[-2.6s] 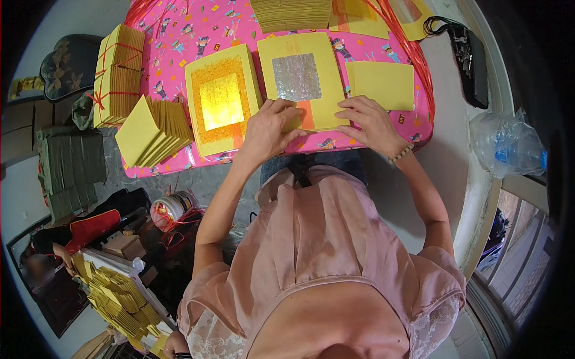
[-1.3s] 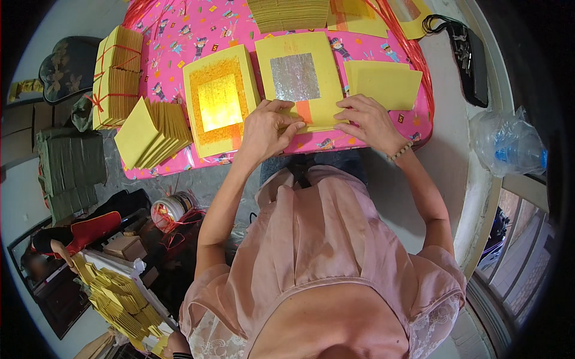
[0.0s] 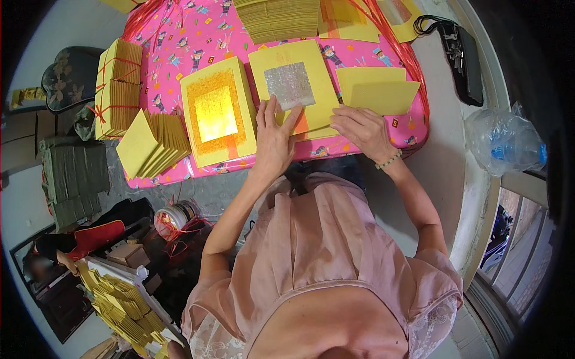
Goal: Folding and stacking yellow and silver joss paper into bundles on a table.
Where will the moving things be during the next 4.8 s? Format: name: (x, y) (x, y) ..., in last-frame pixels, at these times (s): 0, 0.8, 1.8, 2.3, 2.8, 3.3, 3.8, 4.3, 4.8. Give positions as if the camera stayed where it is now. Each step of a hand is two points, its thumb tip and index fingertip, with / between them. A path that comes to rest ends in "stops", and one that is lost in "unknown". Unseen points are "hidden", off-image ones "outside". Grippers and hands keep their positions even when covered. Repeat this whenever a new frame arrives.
yellow joss paper sheets with silver foil: (293, 89) (293, 87) (292, 88) (291, 85) (292, 68) stops
left hand: (289, 136)/(299, 105) (286, 138)/(302, 109) (292, 138)/(303, 112) (294, 133)/(300, 107) (308, 116)/(302, 80) (313, 109)/(299, 72) (300, 103)/(299, 72) (291, 98)/(302, 72) (289, 94)/(296, 70)
right hand: (337, 130)/(337, 121) (337, 115)/(336, 96) (331, 126)/(325, 112) (324, 121)/(321, 112) (295, 51)/(300, 49) (288, 50)/(289, 47) (283, 55)/(282, 49) stops

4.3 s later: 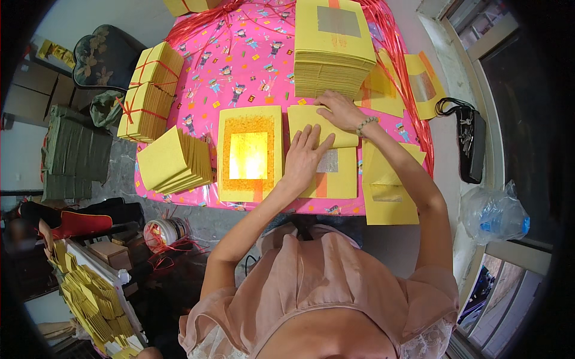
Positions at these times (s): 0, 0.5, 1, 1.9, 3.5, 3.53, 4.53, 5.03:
yellow joss paper sheets with silver foil: (323, 127) (323, 126) (325, 117) (332, 144) (349, 164) stops
left hand: (316, 154)/(332, 134) (315, 151)/(327, 131) (313, 141)/(318, 117) (320, 140)/(313, 113) (331, 163)/(332, 153) (332, 164)/(333, 154) (347, 151)/(350, 139) (347, 148)/(349, 142)
right hand: (319, 111)/(317, 105) (319, 111)/(315, 103) (344, 126)/(348, 125) (342, 157)/(347, 142) (350, 168)/(362, 146) (350, 169)/(363, 146) (373, 134)/(377, 131) (369, 133)/(371, 131)

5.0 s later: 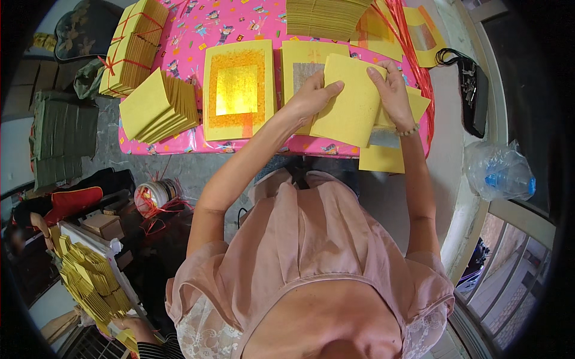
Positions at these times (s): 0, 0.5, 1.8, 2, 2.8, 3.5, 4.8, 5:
yellow joss paper sheets with silver foil: (348, 100) (350, 102) (360, 120) (360, 120) (348, 114) (338, 119) (330, 114) (327, 109)
left hand: (344, 82)/(346, 77) (345, 87)/(344, 74) (345, 117)/(339, 95) (345, 118)/(339, 96) (335, 105)/(328, 80) (329, 104)/(325, 81) (321, 98)/(317, 79) (314, 98)/(310, 78)
right hand: (367, 69)/(370, 67) (367, 71)/(370, 68) (382, 103)/(393, 94) (381, 104)/(392, 94) (375, 98)/(366, 87) (365, 108)/(356, 107) (341, 154)/(333, 155) (344, 171)/(337, 168)

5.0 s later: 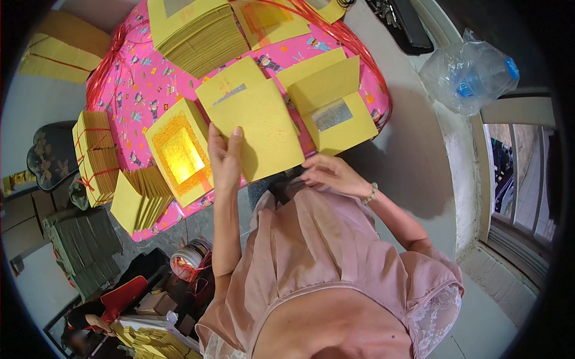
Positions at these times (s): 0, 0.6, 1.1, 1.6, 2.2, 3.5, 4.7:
yellow joss paper sheets with silver foil: (259, 129) (253, 131) (255, 134) (310, 92) (323, 81) (317, 84) (319, 80)
yellow joss paper sheets with silver foil: (329, 102) (331, 100) (316, 83) (336, 62) hidden hidden hidden
yellow joss paper sheets with silver foil: (231, 92) (231, 92) (231, 92) (231, 92) (231, 92) (231, 92) (233, 120)
left hand: (239, 129)/(229, 112) (232, 127)/(224, 113) (236, 121)/(232, 107) (316, 80)/(315, 71) (308, 74)/(299, 68) (294, 74)/(287, 58) (255, 162)/(249, 147)
right hand: (312, 171)/(306, 170) (349, 141)/(351, 137) (320, 90)/(323, 83) (359, 73)/(339, 70) (340, 74)/(339, 70) (312, 100)/(321, 68) (294, 140)/(286, 128)

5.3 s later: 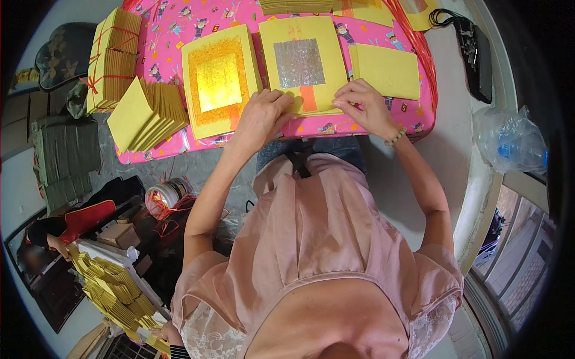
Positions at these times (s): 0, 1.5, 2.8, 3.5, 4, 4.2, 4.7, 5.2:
yellow joss paper sheets with silver foil: (302, 66) (302, 64) (304, 42) (304, 43) (299, 43) (301, 44) (298, 42) (297, 38)
left hand: (290, 117)/(289, 103) (298, 107)/(299, 95) (324, 81)/(317, 44) (324, 80)/(315, 45) (320, 84)/(312, 53) (319, 83)/(313, 50) (311, 86)/(301, 50) (303, 68)/(298, 40)
right hand: (339, 106)/(337, 103) (338, 103)/(340, 94) (295, 23)/(295, 21) (295, 25)/(293, 21) (316, 64)/(310, 40) (326, 79)/(321, 52) (319, 83)/(318, 54) (320, 61)/(318, 55)

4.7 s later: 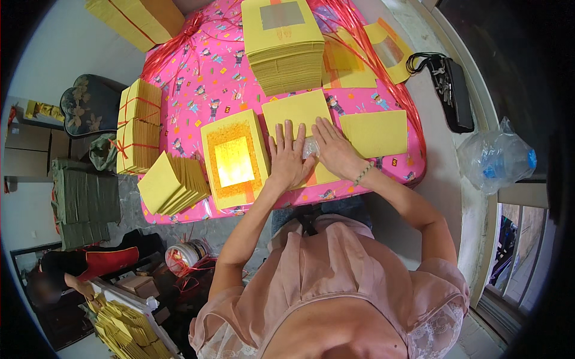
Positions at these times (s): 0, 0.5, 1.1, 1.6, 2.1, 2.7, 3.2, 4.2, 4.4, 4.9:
yellow joss paper sheets with silver foil: (298, 116) (298, 113) (297, 111) (302, 130) (312, 131) (349, 148) (374, 131) stops
left hand: (313, 156)/(301, 125) (304, 141)/(297, 116) (298, 133)/(296, 112) (300, 131)/(276, 102) (304, 134)/(296, 118) (353, 142)/(350, 127) (360, 123)/(350, 110) (360, 130)/(349, 114) (360, 130)/(350, 114) (326, 146)/(327, 129)
right hand: (319, 153)/(315, 127) (317, 133)/(315, 127) (306, 118)/(304, 121) (323, 138)/(325, 125) (325, 146)/(331, 139) (382, 137)/(377, 130) (397, 137)/(396, 139) (364, 148)/(372, 123) (362, 150)/(369, 124) (367, 145)/(372, 121)

